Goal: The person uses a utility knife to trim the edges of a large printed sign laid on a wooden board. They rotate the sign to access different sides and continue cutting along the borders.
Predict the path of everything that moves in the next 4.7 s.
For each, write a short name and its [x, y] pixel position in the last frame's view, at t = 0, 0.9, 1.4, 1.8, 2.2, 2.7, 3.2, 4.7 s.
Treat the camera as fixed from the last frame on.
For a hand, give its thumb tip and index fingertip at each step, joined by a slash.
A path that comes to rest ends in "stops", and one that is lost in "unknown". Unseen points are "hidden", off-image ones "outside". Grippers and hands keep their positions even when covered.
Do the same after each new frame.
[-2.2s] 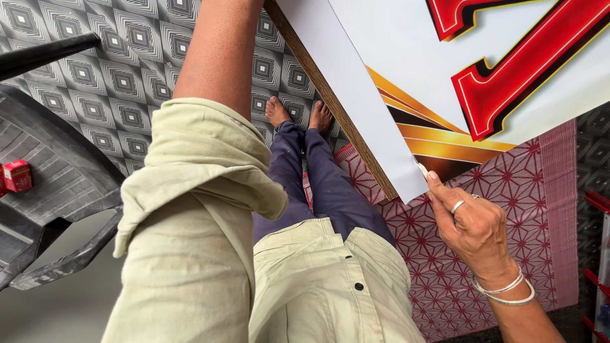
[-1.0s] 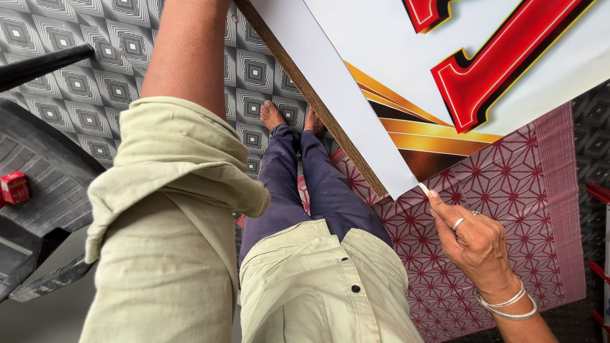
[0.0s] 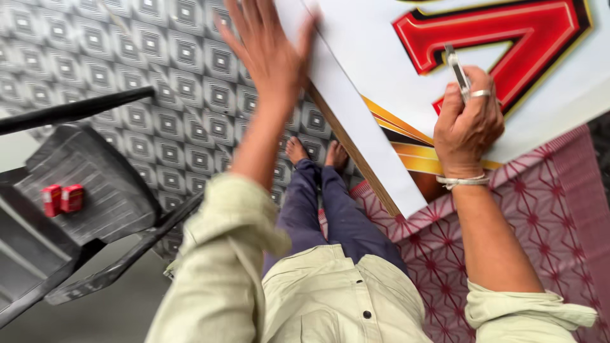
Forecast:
white utility knife: [457, 71] [451, 82] [451, 83] [449, 85] [451, 83] [445, 84] [438, 88] [448, 106]
long white offcut strip: [357, 119] [337, 98] [339, 94] [333, 88] [336, 72] [333, 87] [329, 75] outside
left hand: [316, 35]/[253, 4] [389, 181]/[382, 127] [357, 176]/[381, 149] [414, 176]/[374, 127] [420, 151]/[380, 129] [393, 158]/[393, 154] [384, 161]/[384, 159] [286, 11]/outside
right hand: [455, 87]/[465, 78] [446, 83]/[465, 74] [447, 83]/[465, 74] [447, 87]/[462, 78] [450, 85]/[465, 76] [441, 84]/[461, 72] [435, 87]/[452, 71] [443, 109]/[459, 87]

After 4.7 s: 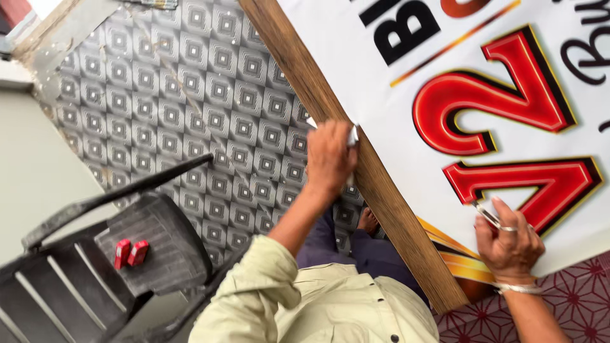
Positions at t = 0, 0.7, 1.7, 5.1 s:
white utility knife: [488, 215] [468, 179] [357, 94] [375, 136]
long white offcut strip: [351, 138] [247, 43] stops
left hand: [355, 141]/[349, 130] [357, 154]/[360, 123] [302, 30]/outside unknown
right hand: [484, 217]/[497, 201] [463, 188]/[476, 177] [355, 104]/[360, 82] [382, 152]/[374, 132]

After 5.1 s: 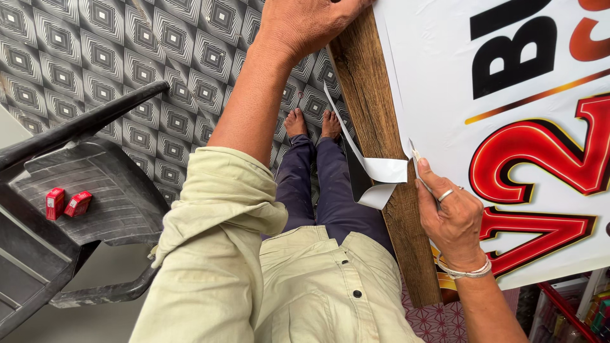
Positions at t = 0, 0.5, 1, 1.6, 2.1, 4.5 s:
white utility knife: [417, 162] [418, 180] [462, 159] outside [402, 53] outside
right hand: [420, 180]/[420, 161] [421, 197]/[422, 177] [448, 175]/[470, 150] [397, 14]/outside [392, 57]/[413, 33] outside

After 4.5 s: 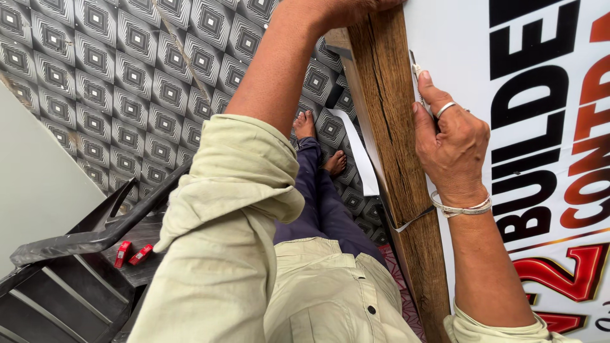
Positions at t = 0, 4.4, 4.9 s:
white utility knife: [419, 78] [467, 201] [460, 187]
right hand: [418, 103]/[421, 82] [464, 209]/[480, 195] [456, 199]/[465, 191]

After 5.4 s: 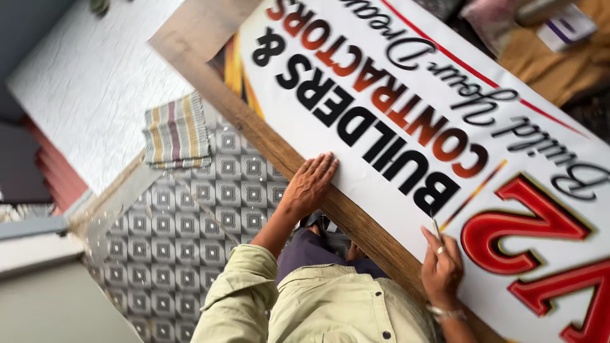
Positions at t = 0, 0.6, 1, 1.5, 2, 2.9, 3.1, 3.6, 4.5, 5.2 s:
white utility knife: [438, 233] [429, 263] [445, 245] [408, 282] [425, 276] [589, 196] outside outside outside outside
large printed sign: [419, 143] [422, 162] [425, 158] [416, 165] [423, 137] [466, 92] [475, 100] [490, 110] stops
left hand: [329, 185]/[336, 156] [304, 175]/[322, 165] [318, 164]/[318, 162] [289, 212]/[293, 203] [307, 202]/[310, 202] [421, 78]/[421, 49] [434, 74]/[429, 46] outside outside outside
right hand: [427, 238]/[424, 225] [425, 269]/[429, 258] [436, 264]/[432, 258] [401, 302]/[398, 292] [429, 288]/[423, 280] [580, 203]/[590, 194] outside outside outside outside

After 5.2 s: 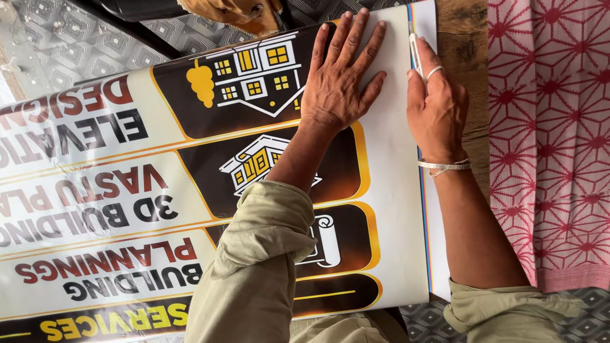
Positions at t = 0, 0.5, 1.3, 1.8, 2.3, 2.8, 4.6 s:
white utility knife: [416, 55] [413, 47] [414, 50] [412, 61] [415, 79] [417, 102] [422, 183]
left hand: [385, 73]/[382, 22] [383, 72]/[381, 22] [383, 72]/[389, 27] [379, 75]/[393, 34] [379, 74]/[394, 34] [380, 74]/[391, 36] [366, 81]/[350, 93]
right hand: [413, 71]/[421, 38] [412, 64]/[418, 35] [413, 70]/[418, 43] [411, 78]/[415, 50] [412, 95]/[417, 70] [414, 120]/[419, 96] [422, 202]/[426, 188]

